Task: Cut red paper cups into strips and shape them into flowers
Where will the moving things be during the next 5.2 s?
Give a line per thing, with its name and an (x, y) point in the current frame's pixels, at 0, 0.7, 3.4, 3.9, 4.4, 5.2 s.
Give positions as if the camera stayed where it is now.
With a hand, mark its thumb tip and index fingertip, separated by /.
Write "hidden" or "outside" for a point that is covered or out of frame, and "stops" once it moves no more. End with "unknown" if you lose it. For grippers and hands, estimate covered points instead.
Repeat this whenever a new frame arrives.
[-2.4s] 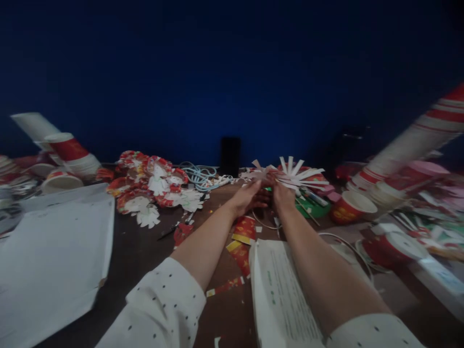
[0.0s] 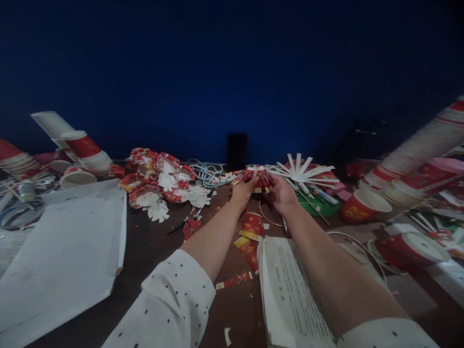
red and white paper cup cut into strips: (258, 175) (263, 176) hidden hidden (239, 170) (240, 170)
right hand: (269, 174)/(266, 175) (266, 175)/(268, 173) (252, 202)/(243, 194) (249, 197)/(255, 197) (250, 196)/(252, 194) (245, 192)/(248, 190)

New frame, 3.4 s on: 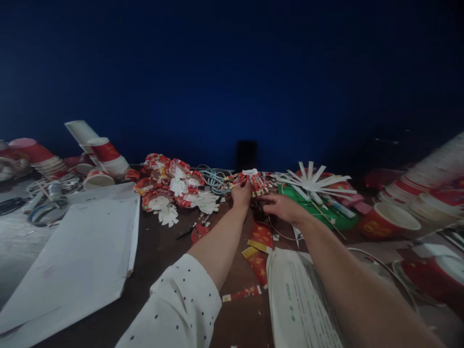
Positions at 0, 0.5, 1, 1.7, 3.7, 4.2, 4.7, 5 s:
right hand: (262, 210)/(252, 202) (259, 206)/(264, 205) (259, 204)/(261, 203) (255, 200)/(258, 198) (256, 198)/(256, 201) (256, 198)/(254, 199) (257, 197)/(261, 204) (254, 196)/(258, 203)

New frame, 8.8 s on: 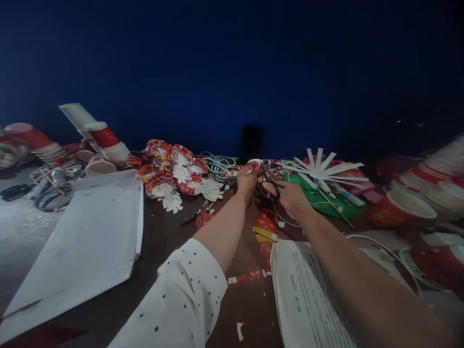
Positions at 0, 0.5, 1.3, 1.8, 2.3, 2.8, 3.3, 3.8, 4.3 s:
red and white paper cup cut into strips: (255, 168) (255, 168) (256, 169) (253, 168) (259, 167) (279, 169) (288, 177) (286, 177) (285, 174)
black-handled scissors: (268, 181) (266, 183) (279, 183) (295, 193) (291, 196) hidden hidden hidden hidden
left hand: (260, 162)/(259, 163) (260, 163)/(259, 164) (259, 164)/(258, 164) (257, 162)/(255, 163) (264, 165)/(262, 163) (280, 173)/(279, 166) (286, 183)/(283, 178) (281, 177)/(276, 178) (280, 174)/(274, 175)
right hand: (261, 183)/(269, 195) (259, 183)/(264, 192) (274, 193)/(281, 197) (293, 191)/(301, 189) (294, 176)/(293, 176) (292, 162)/(288, 175) (292, 173)/(289, 174) (284, 177)/(286, 179) (280, 177)/(281, 175)

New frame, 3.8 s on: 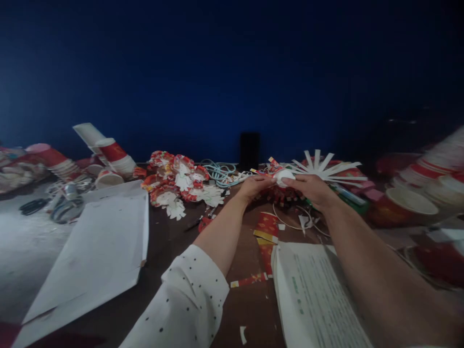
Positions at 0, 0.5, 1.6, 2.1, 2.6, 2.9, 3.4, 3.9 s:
red and white paper cup cut into strips: (284, 180) (283, 177) (286, 175) (284, 176) (283, 180) (285, 179) (282, 182) (278, 187)
left hand: (278, 180)/(275, 181) (277, 178)/(272, 179) (256, 160)/(268, 167) (261, 167)/(272, 174) (273, 183)/(275, 176) (274, 186)/(277, 178) (272, 190)/(272, 185) (273, 184)/(273, 183)
right hand: (282, 180)/(284, 182) (278, 180)/(278, 178) (288, 168)/(289, 167) (285, 174)/(291, 170) (282, 179)/(290, 178) (282, 176)/(289, 175) (281, 174)/(283, 175) (275, 176)/(281, 176)

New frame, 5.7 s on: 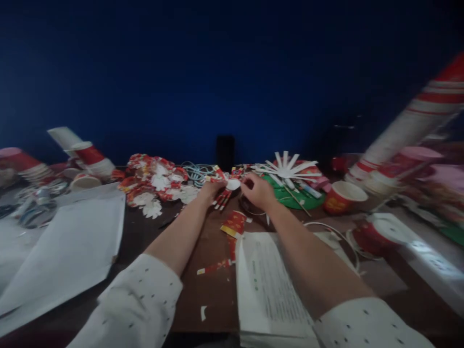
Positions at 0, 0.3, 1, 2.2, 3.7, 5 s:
red and white paper cup cut into strips: (232, 184) (226, 191) (233, 193) (235, 193) (211, 173) (231, 185)
left hand: (230, 183)/(228, 181) (226, 195)/(224, 193) (228, 199)/(228, 200) (231, 195)/(230, 196) (212, 176)/(210, 178) (228, 180)/(228, 179)
right hand: (241, 185)/(243, 185) (230, 194)/(230, 197) (233, 196)/(236, 198) (241, 191)/(240, 191) (224, 194)/(222, 190) (233, 180)/(235, 180)

